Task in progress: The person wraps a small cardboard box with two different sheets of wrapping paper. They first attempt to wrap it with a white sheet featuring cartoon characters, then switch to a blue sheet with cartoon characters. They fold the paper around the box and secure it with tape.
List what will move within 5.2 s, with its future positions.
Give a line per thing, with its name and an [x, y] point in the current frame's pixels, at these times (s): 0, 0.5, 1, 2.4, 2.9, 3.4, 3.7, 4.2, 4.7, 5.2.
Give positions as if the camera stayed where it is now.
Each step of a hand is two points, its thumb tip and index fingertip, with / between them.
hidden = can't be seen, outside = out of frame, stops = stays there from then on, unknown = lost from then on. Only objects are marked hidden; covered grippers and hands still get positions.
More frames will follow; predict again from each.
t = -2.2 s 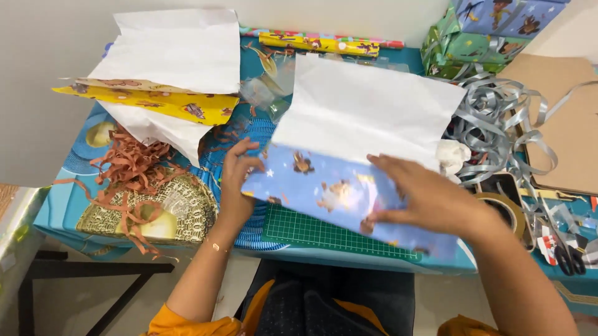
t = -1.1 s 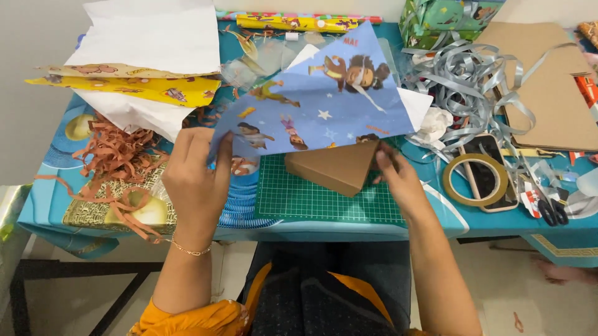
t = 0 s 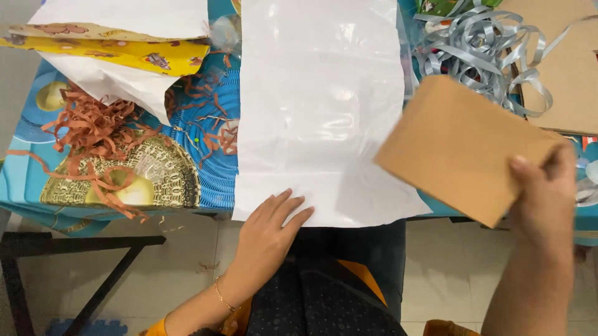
blue cartoon wrapping paper with white back: [322, 112] [329, 110] [329, 102] [319, 98] [307, 106] [310, 108] [309, 109] [312, 108] [324, 111] [324, 116]
small brown cardboard box: [467, 149] [334, 150] [333, 153] [321, 137] [320, 144] [321, 146] [321, 147] [321, 147] [324, 149] [327, 159]
left hand: [290, 219]/[308, 210] [297, 239]/[308, 236] [307, 174]/[307, 170] [293, 155]/[288, 125] [295, 173]/[272, 122] [283, 163]/[269, 127] [241, 207]/[244, 178] [230, 188]/[234, 201] [294, 211]/[288, 187] [334, 242]/[321, 196]
right hand: [513, 161]/[534, 140] [368, 133]/[370, 120] [361, 150]/[363, 133] [334, 147]/[350, 111] [336, 150]/[343, 118] [345, 184]/[344, 126] [345, 182]/[343, 125] [345, 183]/[349, 132] [346, 186]/[359, 145] [359, 190]/[351, 145]

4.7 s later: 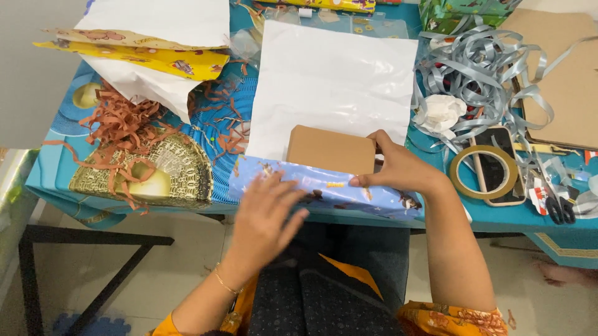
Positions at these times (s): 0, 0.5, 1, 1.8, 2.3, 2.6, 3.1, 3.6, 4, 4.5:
blue cartoon wrapping paper with white back: [332, 116] [331, 121] [334, 121] [331, 123] [349, 152] [346, 158] [340, 159] [346, 159] stops
left hand: [300, 206]/[296, 183] [337, 240]/[327, 194] [334, 231]/[329, 193] [330, 231]/[332, 192] [333, 193]/[322, 187] [322, 183]/[319, 174] [257, 169]/[264, 154] [343, 195]/[356, 146] [335, 185]/[351, 145] [331, 185]/[348, 147]
right hand: [350, 187]/[364, 150] [362, 191]/[356, 149] [362, 191]/[360, 154] [356, 42]/[354, 38] [376, 187]/[370, 174] [355, 202]/[352, 203] [355, 200]/[351, 201] [354, 201]/[352, 201] [361, 213]/[361, 208] [419, 159]/[418, 171]

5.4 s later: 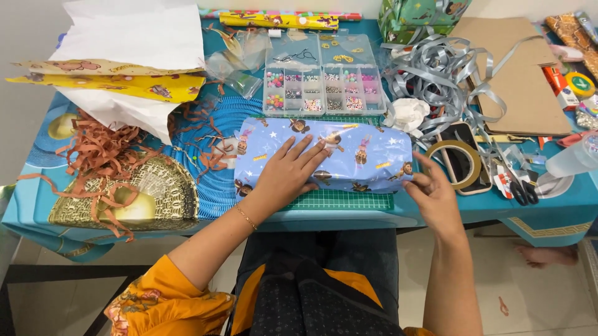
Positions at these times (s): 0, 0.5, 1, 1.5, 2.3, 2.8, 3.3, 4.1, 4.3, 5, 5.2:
blue cartoon wrapping paper with white back: [325, 155] [325, 153] [325, 153] [326, 155] [325, 166] [327, 162] [329, 162] [326, 176] [326, 170] [248, 121] [304, 149]
left hand: [315, 187]/[329, 149] [320, 187]/[330, 145] [260, 171]/[245, 155] [252, 187]/[233, 147] [217, 152]/[225, 144] [247, 205]/[192, 167] [329, 203]/[336, 156] [321, 203]/[326, 165] [312, 202]/[316, 162] [304, 197]/[272, 161] [332, 228]/[313, 174]
right hand: [401, 185]/[414, 152] [331, 184]/[337, 156] [331, 181]/[331, 159] [332, 182]/[331, 160] [337, 187]/[333, 168] [338, 186]/[334, 166] [336, 187]/[332, 164] [336, 227]/[325, 211] [326, 226]/[319, 207] [313, 172]/[312, 147] [352, 147]/[333, 126]

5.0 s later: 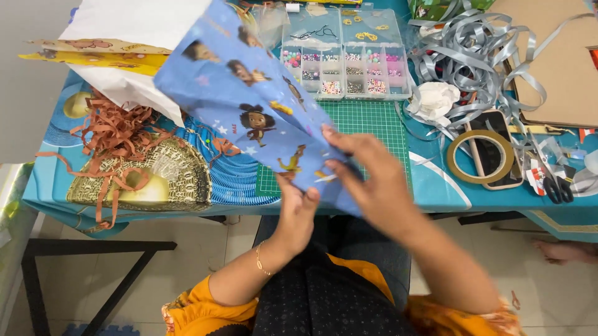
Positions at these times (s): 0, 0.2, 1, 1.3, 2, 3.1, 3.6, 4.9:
blue cartoon wrapping paper with white back: [262, 107] [321, 139] [347, 149] [342, 148] [335, 133] [333, 158] stops
roll of yellowish clear tape: [479, 157] [479, 157] [479, 157] [479, 157] [479, 157] [510, 210] [448, 249] [524, 197]
left hand: [319, 190]/[286, 149] [348, 224]/[329, 165] [307, 173]/[331, 135] [266, 155]/[282, 122] [346, 175]/[345, 130] [372, 313]/[379, 299] [404, 222]/[416, 216] [561, 137]/[557, 133]
right hand: [329, 164]/[329, 137] [373, 138]/[354, 115] [366, 179]/[359, 122] [367, 175]/[358, 121] [423, 146]/[449, 110] [546, 213]/[543, 207] [436, 286]/[459, 268] [545, 189]/[556, 175]

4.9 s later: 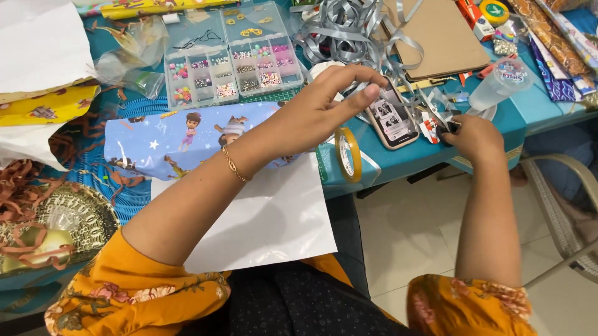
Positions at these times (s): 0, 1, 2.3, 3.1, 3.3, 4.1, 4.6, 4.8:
blue cartoon wrapping paper with white back: [215, 159] [215, 159] [215, 159] [215, 159] [215, 159] [209, 154] [205, 148] [218, 146]
roll of yellowish clear tape: [348, 155] [349, 158] [357, 154] [329, 153] stops
black-handled scissors: [443, 123] [431, 151] [437, 123] stops
left hand: [371, 91]/[388, 87] [382, 125]/[396, 78] [356, 121]/[359, 49] [250, 125]/[292, 105] [257, 172]/[282, 133] [199, 243]/[207, 247] [187, 138]/[178, 137] [189, 127]/[178, 123]
right hand: [444, 134]/[451, 119] [443, 160]/[417, 142] [358, 169]/[351, 170] [353, 120]/[362, 105] [291, 153]/[294, 146] [257, 148]/[224, 102] [248, 150]/[225, 98] [276, 132]/[234, 96]

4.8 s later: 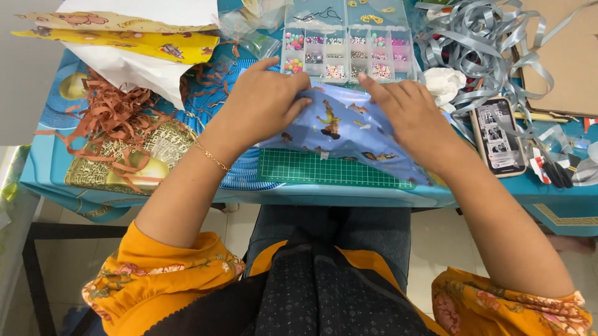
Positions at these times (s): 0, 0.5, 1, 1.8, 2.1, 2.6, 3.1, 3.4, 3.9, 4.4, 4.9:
blue cartoon wrapping paper with white back: [336, 126] [340, 124] [344, 125] [345, 122] [341, 122] [336, 124] [336, 125] [336, 125] [338, 123] [330, 115] [365, 95]
left hand: [308, 100]/[299, 94] [303, 101]/[298, 97] [308, 101]/[307, 88] [305, 95]/[310, 71] [307, 89]/[315, 58] [307, 89]/[311, 48] [306, 90]/[312, 55] [303, 85]/[328, 75] [310, 83]/[320, 75] [236, 164]/[207, 145] [332, 177]/[303, 103]
right hand: [382, 127]/[363, 81] [392, 146]/[391, 66] [414, 110]/[417, 47] [453, 134]/[490, 108] [409, 89]/[406, 85] [340, 86]/[339, 87] [341, 93]/[335, 74] [342, 97]/[347, 67] [369, 107]/[389, 54] [335, 143]/[340, 64] [354, 169]/[380, 124]

